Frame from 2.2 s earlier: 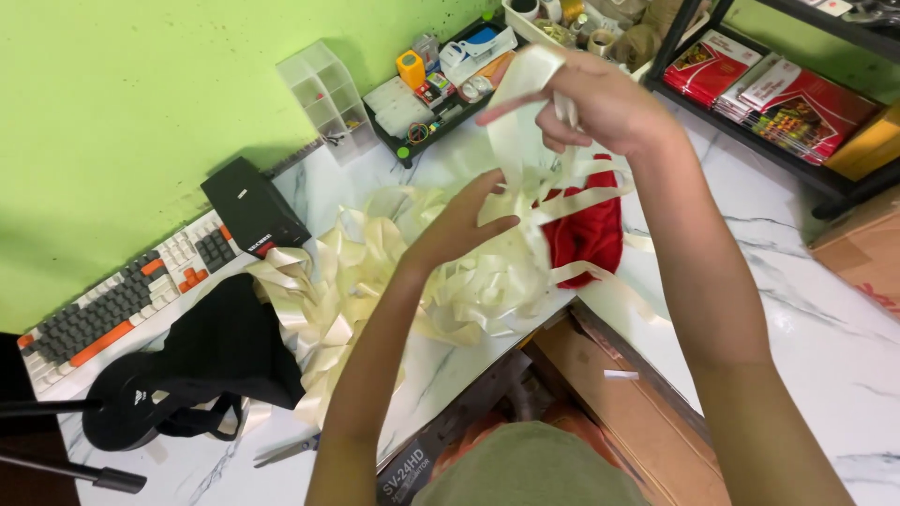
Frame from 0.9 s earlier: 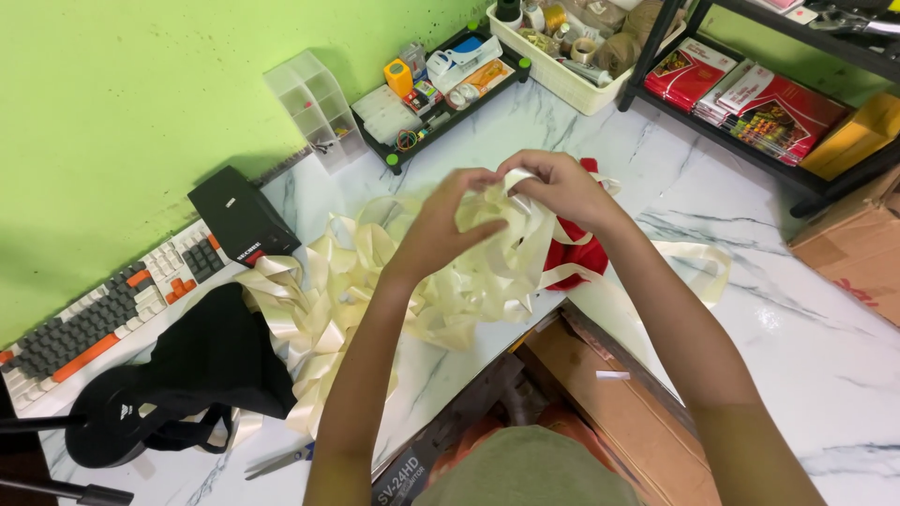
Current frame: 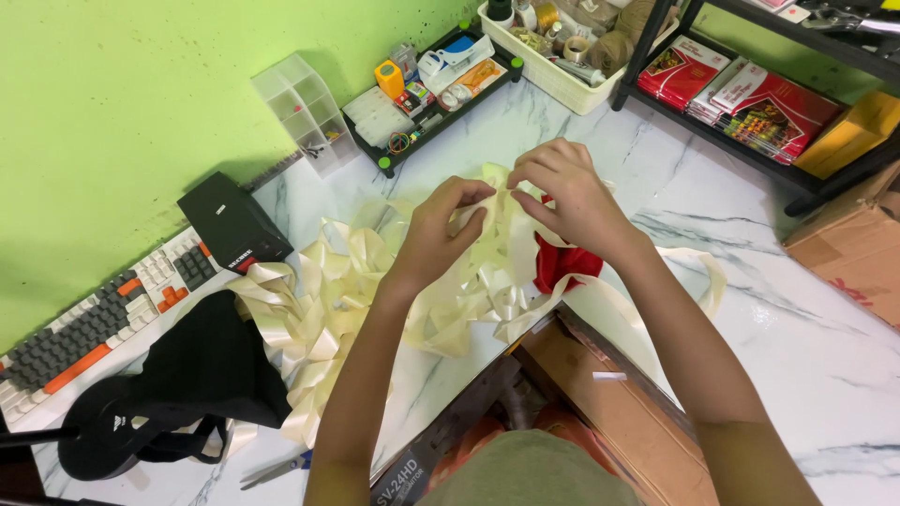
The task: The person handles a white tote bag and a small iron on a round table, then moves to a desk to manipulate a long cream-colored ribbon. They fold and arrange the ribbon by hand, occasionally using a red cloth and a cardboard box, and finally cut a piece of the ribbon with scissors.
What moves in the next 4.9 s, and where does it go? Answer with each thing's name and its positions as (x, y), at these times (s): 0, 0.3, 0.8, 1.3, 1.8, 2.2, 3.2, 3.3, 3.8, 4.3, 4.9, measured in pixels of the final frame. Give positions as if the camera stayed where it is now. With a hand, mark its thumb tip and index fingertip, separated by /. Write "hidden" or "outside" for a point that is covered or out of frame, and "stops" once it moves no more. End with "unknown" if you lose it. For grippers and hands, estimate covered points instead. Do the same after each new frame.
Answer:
long pale cream satin ribbon: (489, 256) (491, 258) (491, 257) (493, 250) (495, 252) (494, 252) (484, 246) (480, 249) (485, 247) (481, 251) (469, 240)
left hand: (486, 212)/(487, 192) (507, 238)/(491, 199) (476, 206)/(480, 206) (461, 183)/(483, 199) (472, 198)/(488, 204) (488, 223)/(495, 213) (466, 189)/(472, 180) (448, 178)/(460, 178) (473, 194)/(457, 182) (455, 186)/(456, 184) (398, 177)/(395, 172)
right hand: (515, 203)/(515, 185) (522, 202)/(523, 190) (524, 182)/(518, 190) (519, 197)/(509, 193) (501, 192)/(501, 173) (517, 175)/(517, 170) (494, 213)/(510, 210) (500, 217)/(512, 218) (517, 217)/(508, 206) (505, 222)/(504, 231) (542, 223)/(536, 230)

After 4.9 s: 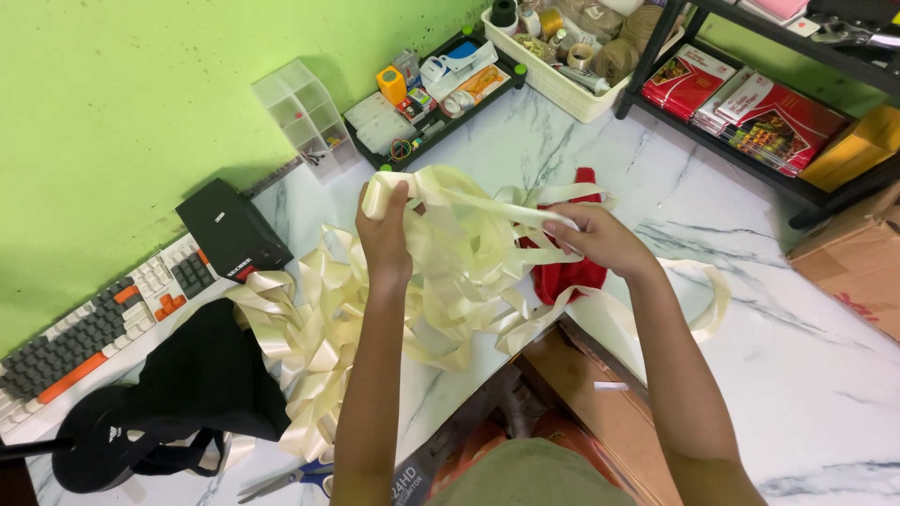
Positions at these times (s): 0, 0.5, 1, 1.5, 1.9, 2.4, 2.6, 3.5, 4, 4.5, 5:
long pale cream satin ribbon: (471, 246) (479, 260) (483, 261) (490, 268) (496, 264) (495, 257) (494, 242) (506, 259) (501, 260) (498, 259) (493, 258)
left hand: (400, 183)/(396, 178) (458, 203)/(450, 202) (456, 209)/(443, 213) (489, 237)/(467, 202) (485, 237)/(485, 227) (470, 252)/(450, 230) (506, 269)/(486, 246) (491, 291)/(496, 271) (495, 291)/(485, 264) (503, 298)/(494, 280) (508, 298)/(500, 285)
right hand: (545, 229)/(539, 235) (485, 227)/(492, 215) (514, 224)/(515, 221) (497, 222)/(508, 216) (513, 214)/(524, 227) (518, 243)/(528, 234) (513, 269)/(518, 251) (526, 285)/(530, 287) (533, 284)/(536, 270) stops

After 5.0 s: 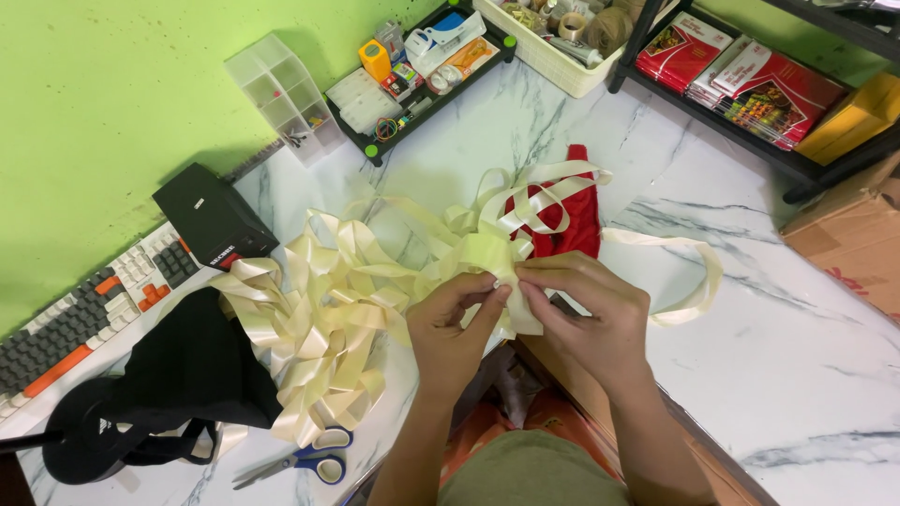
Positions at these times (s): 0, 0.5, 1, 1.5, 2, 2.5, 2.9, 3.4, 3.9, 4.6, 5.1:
left hand: (504, 294)/(495, 280) (506, 290)/(498, 275) (503, 287)/(496, 259) (526, 307)/(511, 274) (522, 309)/(521, 282) (513, 287)/(505, 267) (508, 276)/(498, 272) (517, 285)/(512, 260) (520, 284)/(516, 262) (511, 282)/(510, 271) (518, 285)/(517, 264)
right hand: (526, 283)/(528, 267) (525, 281)/(527, 268) (535, 289)/(537, 267) (545, 281)/(550, 264) (538, 303)/(530, 271) (532, 259)/(531, 258) (548, 276)/(541, 258) (542, 271)/(552, 252) (539, 278)/(544, 260) (537, 278)/(536, 257) (538, 278)/(542, 262)

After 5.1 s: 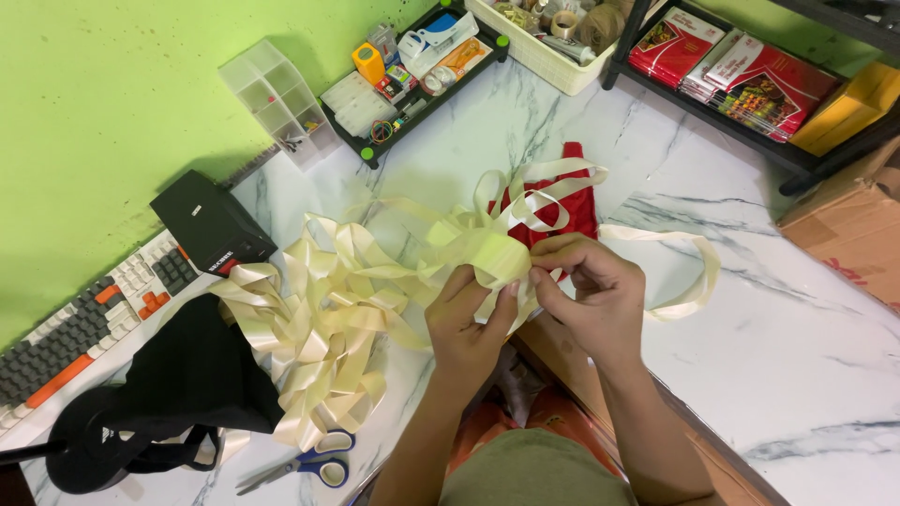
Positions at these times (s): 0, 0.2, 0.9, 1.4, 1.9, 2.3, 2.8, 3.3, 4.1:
long pale cream satin ribbon: (489, 253) (489, 253) (483, 251) (485, 253) (486, 256) (486, 259) (481, 248) (476, 267) (482, 256)
left hand: (514, 285)/(512, 264) (514, 285)/(513, 267) (504, 282)/(500, 267) (511, 290)/(507, 271) (495, 280)/(493, 264) (478, 272)/(472, 253) (485, 275)/(465, 259) (453, 277)/(442, 271) (476, 283)/(472, 276)
right hand: (534, 278)/(537, 262) (536, 276)/(539, 264) (526, 274)/(530, 256) (530, 265)/(541, 256) (535, 261)/(533, 254) (525, 264)/(526, 259) (498, 271)/(495, 263) (501, 270)/(499, 269) (507, 266)/(505, 266)

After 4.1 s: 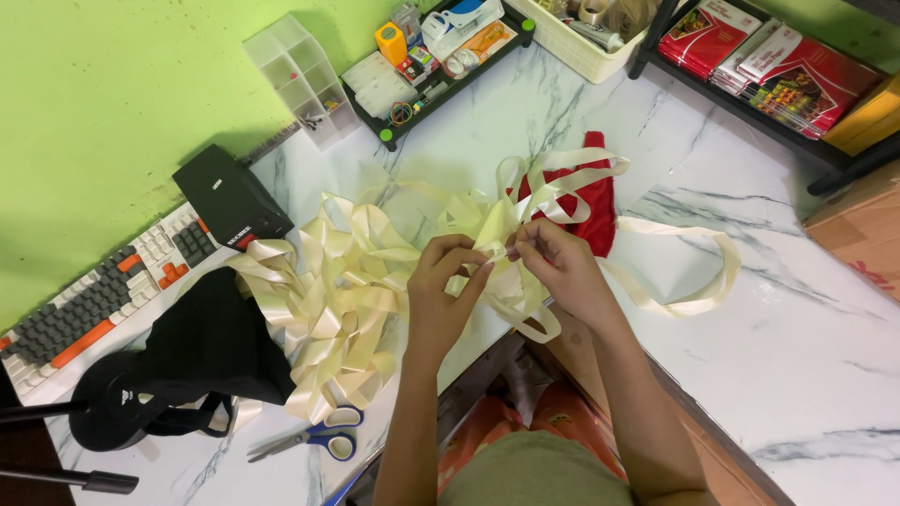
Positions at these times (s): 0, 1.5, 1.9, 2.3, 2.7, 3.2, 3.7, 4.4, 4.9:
long pale cream satin ribbon: (495, 239) (490, 250) (497, 241) (502, 238) (488, 236) (484, 233) (492, 232) (494, 235) (472, 243)
left hand: (489, 266)/(485, 258) (425, 250)/(414, 236) (544, 257)/(527, 224) (519, 263)/(512, 257) (477, 281)/(469, 277) (441, 257)/(444, 238) (555, 228)/(556, 213) (529, 231)/(532, 223) (693, 304)/(708, 320)
right hand: (520, 250)/(518, 249) (566, 230)/(560, 234) (554, 237)/(557, 232) (567, 215)/(569, 219) (584, 200)/(588, 202) (599, 195)/(596, 199) (603, 200)/(600, 208) (670, 199)/(668, 206) (753, 319)/(768, 314)

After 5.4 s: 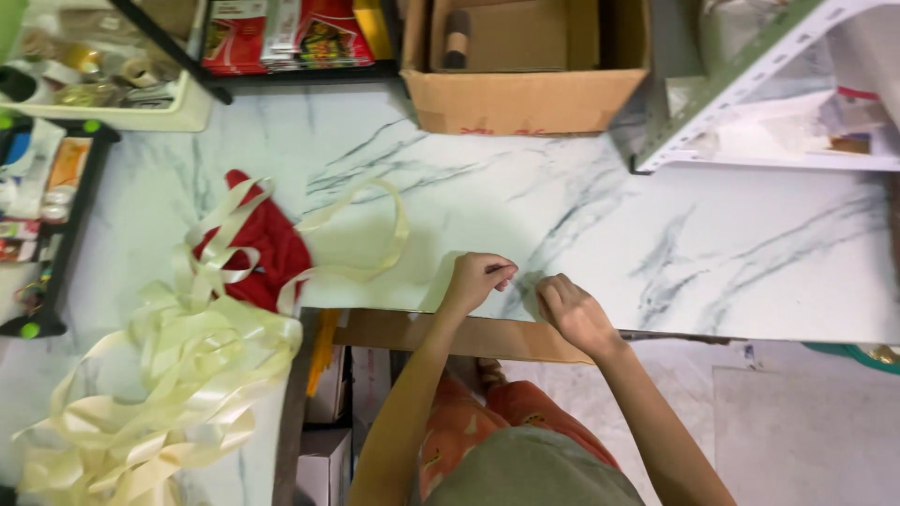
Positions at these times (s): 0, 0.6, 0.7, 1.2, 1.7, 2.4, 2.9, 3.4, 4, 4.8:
long pale cream satin ribbon: (211, 344) (211, 344) (211, 344) (211, 344) (208, 352) (180, 380) (178, 411) (180, 454) (152, 467) (142, 471)
left hand: (513, 270)/(514, 270) (532, 258)/(531, 240) (529, 259)/(528, 243) (368, 294)/(367, 284) (251, 352)/(246, 343) (235, 421)/(250, 428) outside outside outside outside
right hand: (544, 298)/(543, 290) (557, 301)/(558, 295) (553, 304)/(558, 299) (414, 309)/(408, 303) (310, 228)/(301, 223) (214, 405)/(188, 408) outside outside outside outside

